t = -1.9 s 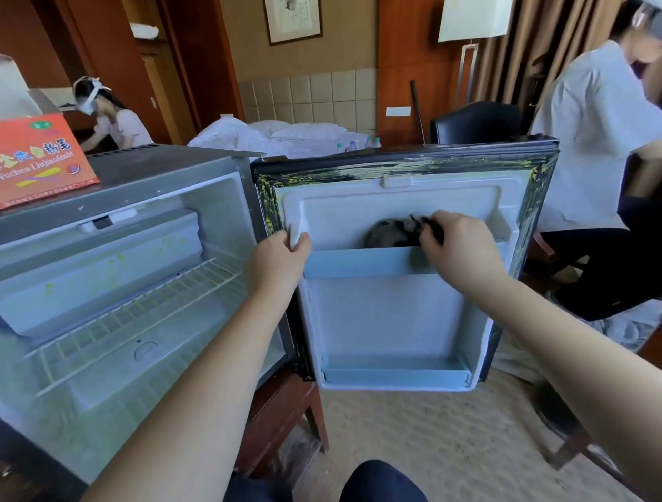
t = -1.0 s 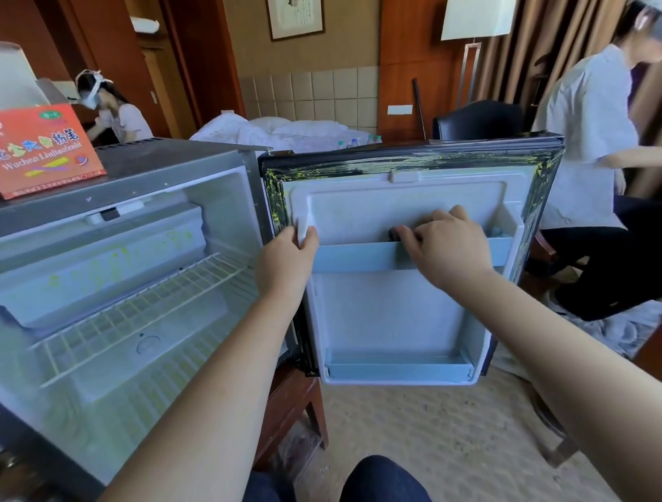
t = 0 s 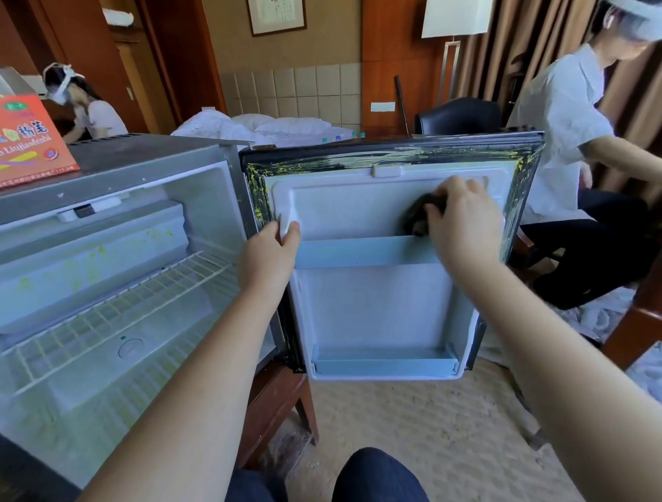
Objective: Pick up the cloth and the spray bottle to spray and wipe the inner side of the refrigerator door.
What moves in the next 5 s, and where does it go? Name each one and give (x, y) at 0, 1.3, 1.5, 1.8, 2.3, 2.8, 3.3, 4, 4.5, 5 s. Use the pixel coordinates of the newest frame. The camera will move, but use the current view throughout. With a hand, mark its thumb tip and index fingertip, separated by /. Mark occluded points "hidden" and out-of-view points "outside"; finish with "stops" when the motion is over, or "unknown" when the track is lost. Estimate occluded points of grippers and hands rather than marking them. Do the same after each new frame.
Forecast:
dark gray cloth: (419, 215) (410, 236) (435, 226) (535, 180) (523, 189) (525, 242) (529, 209) (528, 249) stops
mini refrigerator door: (383, 261) (389, 267) (387, 273) (383, 277) (382, 274) (387, 273) (382, 274) (379, 276) stops
left hand: (290, 221)/(280, 247) (389, 250)/(377, 256) (386, 254)/(374, 260) (384, 254)/(372, 261) (388, 249)/(371, 258) (457, 255)/(427, 259) (446, 263)/(430, 260) (436, 275)/(426, 265) (437, 269)/(426, 264) (435, 270)/(427, 265)
right hand: (435, 201)/(444, 192) (412, 222)/(410, 233) (459, 201)/(457, 210) (578, 123)/(572, 135) (538, 174)/(543, 166) (530, 221)/(542, 212) (537, 165)/(557, 166) (531, 203)/(548, 205) (540, 194)/(556, 197) (540, 197)/(558, 200)

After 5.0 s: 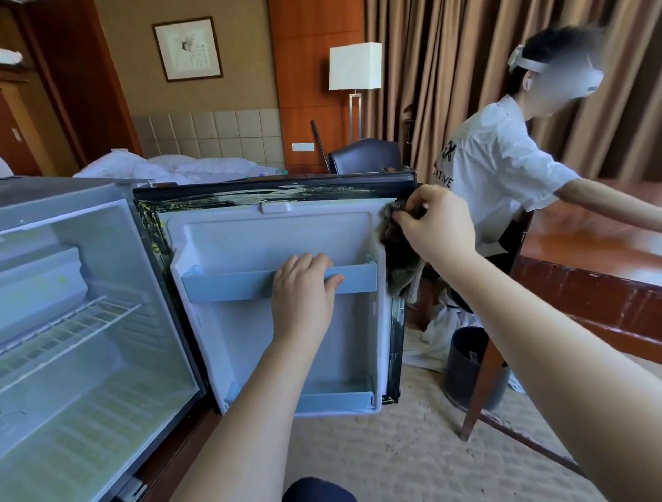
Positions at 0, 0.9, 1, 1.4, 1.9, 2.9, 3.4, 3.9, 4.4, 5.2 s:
dark gray cloth: (399, 252) (402, 303) (404, 306) (405, 263) (405, 255) (404, 244) (398, 327) (405, 241) (396, 354) (399, 328)
right hand: (399, 213)/(409, 213) (400, 266)/(406, 267) (399, 272)/(404, 272) (400, 224)/(410, 224) (401, 215)/(407, 215) (401, 201)/(410, 199) (396, 294)/(406, 298) (400, 192)/(411, 189) (396, 319)/(405, 323) (398, 298)/(409, 302)

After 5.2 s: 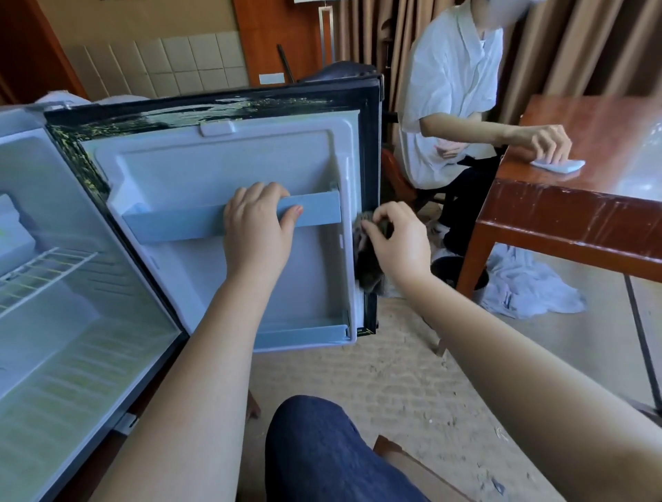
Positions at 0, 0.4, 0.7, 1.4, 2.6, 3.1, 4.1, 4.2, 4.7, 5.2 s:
dark gray cloth: (368, 254) (371, 330) (369, 275) (368, 361) (370, 365) (370, 354) (312, 83) (312, 81) (176, 98) (315, 80)
left hand: (292, 205)/(280, 205) (294, 203)/(281, 202) (295, 199)/(281, 199) (292, 198)/(277, 195) (291, 200)/(276, 197) (293, 197)/(280, 196) (289, 206)/(280, 204) (263, 201)/(254, 204) (230, 197)/(226, 212) (235, 194)/(232, 209)
right hand: (366, 223)/(377, 226) (370, 310)/(376, 311) (367, 252)/(378, 252) (373, 337)/(379, 338) (379, 345)/(383, 350) (383, 334)/(386, 339) (347, 114)/(318, 65) (351, 110)/(317, 63) (219, 98)/(173, 77) (356, 93)/(333, 68)

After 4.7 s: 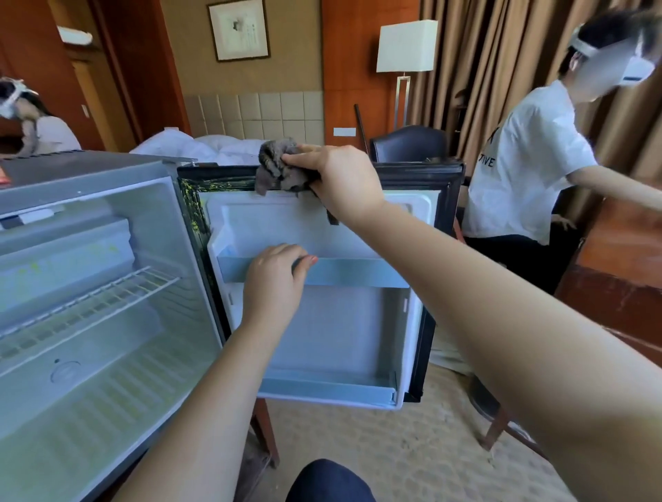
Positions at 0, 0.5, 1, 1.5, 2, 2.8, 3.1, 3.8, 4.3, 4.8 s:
dark gray cloth: (281, 169) (403, 163) (300, 163) (307, 246) (320, 199) (262, 217) (272, 206) (235, 215) (258, 207) (224, 220)
mini refrigerator door: (321, 284) (317, 281) (320, 276) (329, 282) (332, 279) (340, 276) (342, 275) (336, 272) (336, 263) (335, 260)
left hand: (308, 255)/(300, 268) (312, 253)/(306, 265) (308, 257)/(310, 263) (299, 231)/(288, 217) (316, 180)/(317, 152) (261, 177)/(247, 176) (266, 184)/(269, 163) (217, 186)/(217, 179) (254, 190)/(248, 175) (215, 191)/(204, 178)
right hand: (316, 172)/(283, 152) (441, 178)/(422, 155) (331, 180)/(310, 155) (304, 252)/(300, 206) (329, 231)/(349, 251) (332, 233)/(352, 250) (330, 234)/(349, 250) (332, 234)/(351, 249) (286, 243)/(295, 250) (290, 240)/(301, 249)

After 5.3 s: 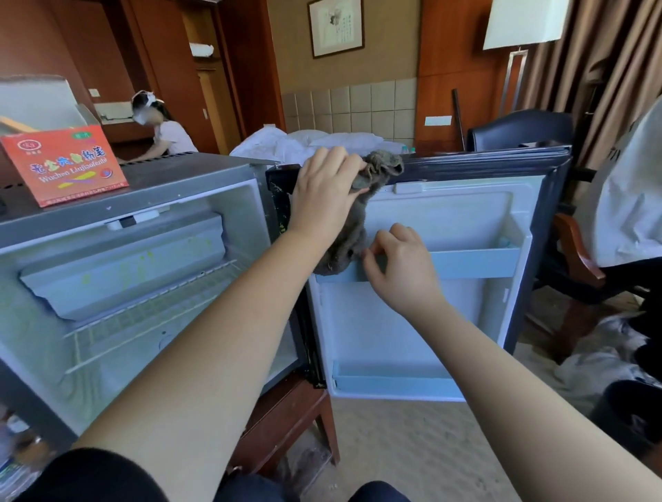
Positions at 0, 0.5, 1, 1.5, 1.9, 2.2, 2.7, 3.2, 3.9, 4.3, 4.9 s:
dark gray cloth: (355, 212) (246, 268) (274, 256) (287, 274) (279, 268) (270, 260) (277, 273) (283, 278) (276, 275) (293, 316) (301, 319)
left hand: (356, 191)/(351, 174) (235, 248)/(240, 236) (275, 196)/(270, 187) (281, 220)/(275, 221) (277, 200)/(273, 207) (274, 189)/(271, 193) (277, 208)/(276, 210) (279, 217)/(283, 217) (278, 210)/(278, 210) (285, 260)/(288, 259) (288, 267)/(295, 264)

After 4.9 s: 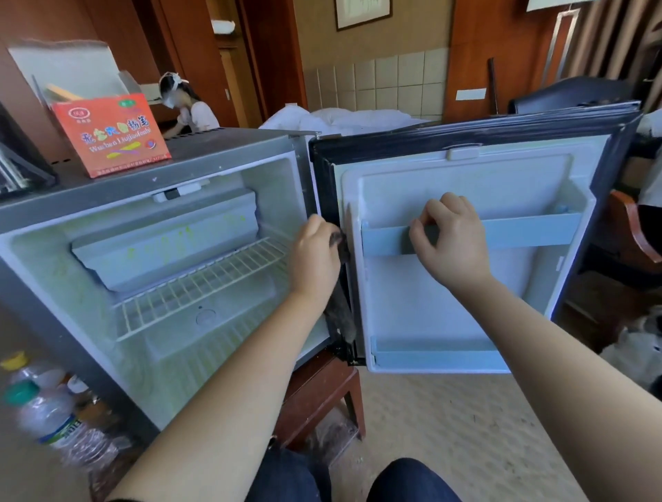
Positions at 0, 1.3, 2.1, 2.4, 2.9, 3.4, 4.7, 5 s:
dark gray cloth: (340, 295) (338, 320) (338, 332) (328, 286) (338, 347) (338, 311) (353, 371) (357, 360)
mini refrigerator door: (463, 246) (466, 247) (468, 251) (461, 268) (453, 250) (449, 241) (445, 261) (443, 264)
left hand: (327, 243)/(334, 240) (332, 275)/(337, 269) (333, 290)/(335, 287) (317, 230)/(320, 226) (335, 304)/(334, 303) (332, 264)/(330, 257) (345, 320)/(346, 317) (345, 317)/(345, 316)
right hand: (422, 220)/(432, 231) (421, 220)/(430, 230) (421, 222)/(427, 233) (410, 288)/(405, 264) (390, 353)/(409, 369) (394, 342)/(418, 358) stops

